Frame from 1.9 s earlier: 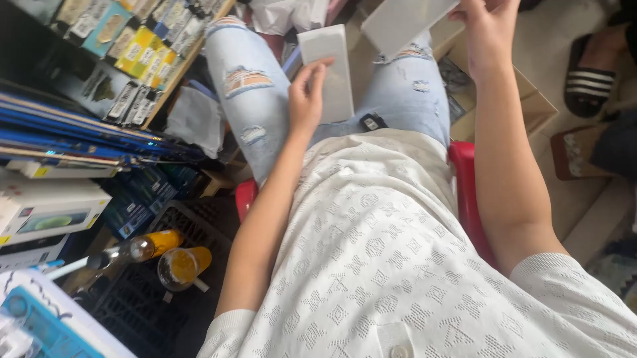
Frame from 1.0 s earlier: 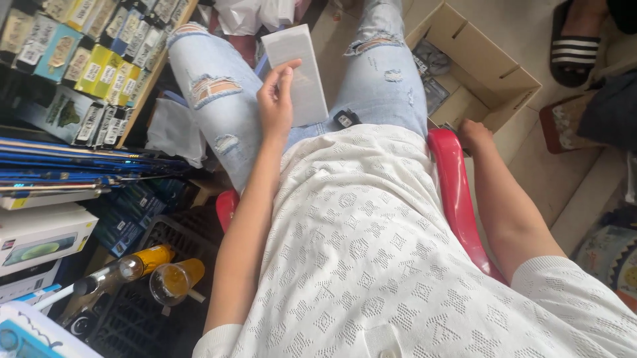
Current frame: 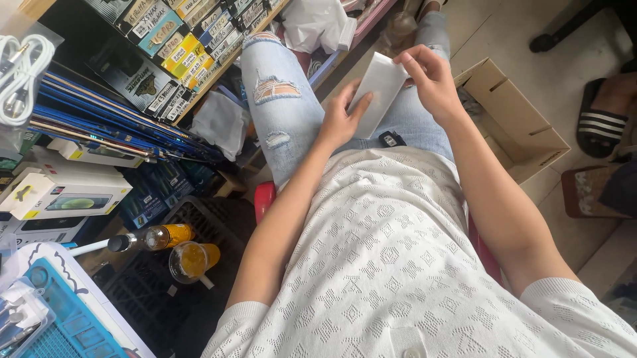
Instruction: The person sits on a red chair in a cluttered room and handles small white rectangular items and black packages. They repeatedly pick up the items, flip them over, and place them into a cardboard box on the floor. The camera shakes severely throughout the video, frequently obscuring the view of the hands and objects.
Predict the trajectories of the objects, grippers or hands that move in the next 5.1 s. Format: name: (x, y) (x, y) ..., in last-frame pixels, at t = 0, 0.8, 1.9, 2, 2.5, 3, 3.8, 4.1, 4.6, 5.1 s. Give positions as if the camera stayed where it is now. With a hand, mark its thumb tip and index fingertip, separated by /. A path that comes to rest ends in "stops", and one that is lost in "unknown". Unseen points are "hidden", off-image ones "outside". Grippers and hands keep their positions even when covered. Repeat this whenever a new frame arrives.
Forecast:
white translucent sleeve: (376, 95) (385, 96) (374, 112) (374, 112) (366, 105) (373, 111) (368, 110) stops
black screen protector with gold logo: hidden (418, 55) (403, 64) (402, 65) (391, 54) (399, 64) (393, 61) (393, 58) (383, 55) (386, 57)
left hand: (370, 95)/(371, 81) (375, 101)/(373, 109) (372, 96)/(354, 114) (371, 96)/(356, 113) (361, 89)/(366, 92) (367, 94)/(364, 108) (363, 92)/(362, 104) (362, 90)/(369, 87) (356, 87)/(355, 99) (359, 89)/(353, 104)
right hand: (403, 55)/(396, 66) (426, 45)/(429, 50) (421, 49)/(416, 48) (419, 50)/(426, 37) (371, 96)/(356, 76) (414, 52)/(425, 16) (391, 76)/(392, 39) (382, 89)/(364, 69) (377, 102)/(361, 74) (409, 61)/(418, 25)

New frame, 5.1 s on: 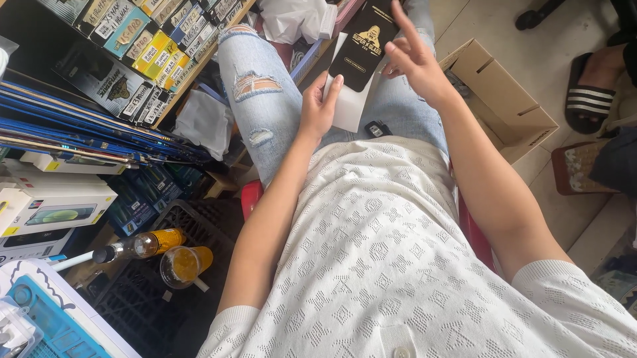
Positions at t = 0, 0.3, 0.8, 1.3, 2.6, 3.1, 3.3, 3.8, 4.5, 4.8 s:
black screen protector with gold logo: (365, 43) (353, 34) (364, 42) (370, 43) (369, 45) (375, 47) (365, 41) (364, 41) (413, 13) (412, 9)
left hand: (340, 78)/(335, 94) (330, 74)/(335, 85) (340, 78)/(340, 89) (341, 79)/(347, 68) (342, 80)/(346, 86) (346, 81)/(344, 95) (338, 77)/(343, 85) (341, 78)/(339, 90) (340, 79)/(350, 75) (352, 86)/(341, 106)
right hand: (389, 45)/(396, 6) (355, 99)/(337, 80) (390, 40)/(392, 5) (356, 95)/(335, 71) (368, 70)/(364, 30) (393, 40)/outside (370, 77)/(357, 44) (395, 40)/(414, 5) (411, 27)/(415, 14) (406, 26)/(411, 13)

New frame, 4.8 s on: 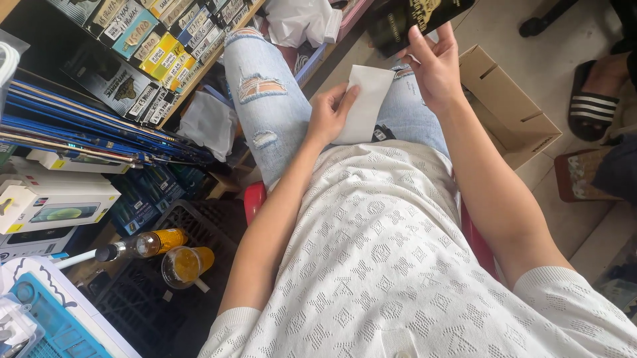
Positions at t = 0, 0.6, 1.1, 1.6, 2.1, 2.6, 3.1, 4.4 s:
white translucent sleeve: (364, 104) (362, 104) (359, 101) (360, 101) (362, 98) (361, 86) hidden hidden
black screen protector with gold logo: (416, 14) (413, 20) (399, 27) (393, 34) (386, 39) hidden hidden hidden
left hand: (356, 89)/(344, 109) (353, 87)/(344, 105) (351, 83)/(341, 104) (348, 83)/(343, 103) (355, 87)/(360, 84) (354, 71)/(357, 65) (313, 62)/(329, 52) (328, 67)/(336, 56)
right hand: (410, 31)/(415, 18) (410, 33)/(418, 12) (392, 47)/(398, 33) (395, 49)/(390, 37) (384, 57)/(410, 12) (374, 71)/(378, 41) unknown

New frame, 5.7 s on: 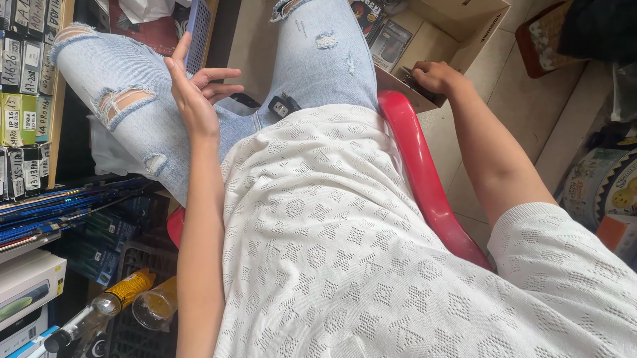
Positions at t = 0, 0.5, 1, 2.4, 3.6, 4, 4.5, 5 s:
stack of white sleeved screen protectors: hidden hidden (426, 58) (219, 117) (225, 115) (193, 125) (108, 168) (64, 150)
black and silver screen protector box: hidden hidden hidden hidden (410, 1) (335, 43) (278, 160) (251, 192)
left hand: (168, 64)/(188, 33) (168, 64)/(189, 33) (170, 63)/(192, 35) (178, 81)/(244, 64) (197, 87)/(220, 53) (145, 96)/(157, 42) (2, 152)/outside (11, 123)/outside
right hand: (420, 72)/(414, 78) (434, 74)/(421, 66) (446, 65)/(437, 39) (419, 95)/(415, 74) (445, 4)/outside outside (305, 82)/(277, 113) (257, 118)/(225, 143)

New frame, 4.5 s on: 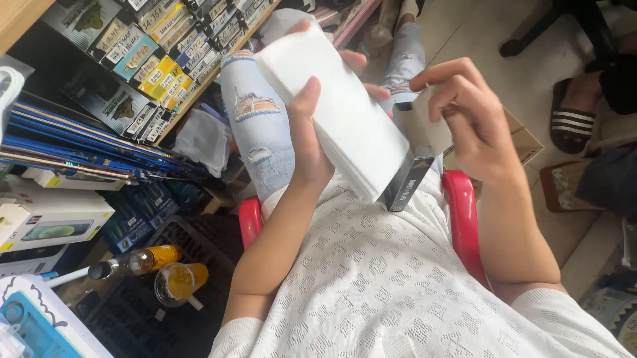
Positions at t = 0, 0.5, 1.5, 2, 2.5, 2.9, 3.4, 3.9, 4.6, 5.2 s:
stack of white sleeved screen protectors: (336, 114) (331, 94) hidden hidden hidden hidden hidden hidden hidden hidden
black and silver screen protector box: (415, 154) (388, 168) (411, 151) (393, 128) (386, 129) (383, 129) (376, 125) (356, 126) (224, 99) (145, 124)
left hand: (316, 81)/(312, 31) (338, 69)/(296, 37) (439, 166)/(411, 86) (417, 161)/(375, 90) (410, 161)/(367, 95) (407, 159)/(364, 96) (403, 152)/(352, 92) (365, 157)/(351, 84) (230, 121)/(206, 108) (154, 146)/(147, 137)
right hand: (457, 113)/(437, 123) (418, 123)/(398, 129) (456, 102)/(440, 113) (420, 112)/(402, 95) (410, 109)/(394, 99) (401, 111)/(384, 104) (405, 115)/(387, 90) (361, 122)/(364, 74) (270, 109)/(275, 98) (417, 80)/(411, 82)

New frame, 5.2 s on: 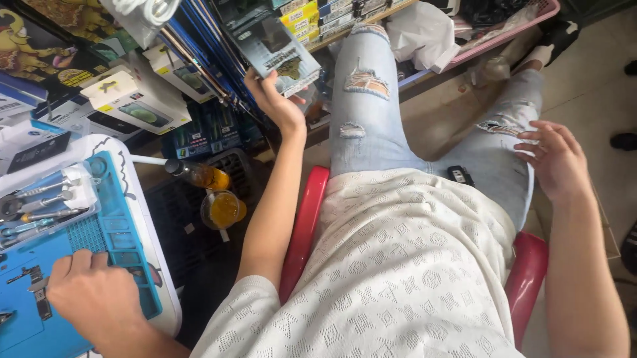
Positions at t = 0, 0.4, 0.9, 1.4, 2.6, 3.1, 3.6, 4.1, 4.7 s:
black and silver screen protector box: (276, 54) (276, 51) (258, 32) (249, 32) (249, 33) (249, 33) (249, 33) hidden hidden
left hand: (272, 77)/(266, 66) (270, 71)/(265, 58) (268, 67)/(268, 67) (253, 51)/(258, 54) (368, 55)/(390, 40) (405, 73)/(410, 64) (400, 71)/(400, 75) (468, 54)/(472, 56) (468, 53)/(480, 58)
right hand: (540, 129)/(532, 127) (531, 136)/(522, 136) (528, 137)/(520, 135) (526, 138)/(518, 136) (517, 137)/(509, 135) (326, 144)/(303, 128) (493, 152)/(490, 137) (496, 214)/(489, 222) (482, 201)/(481, 216)

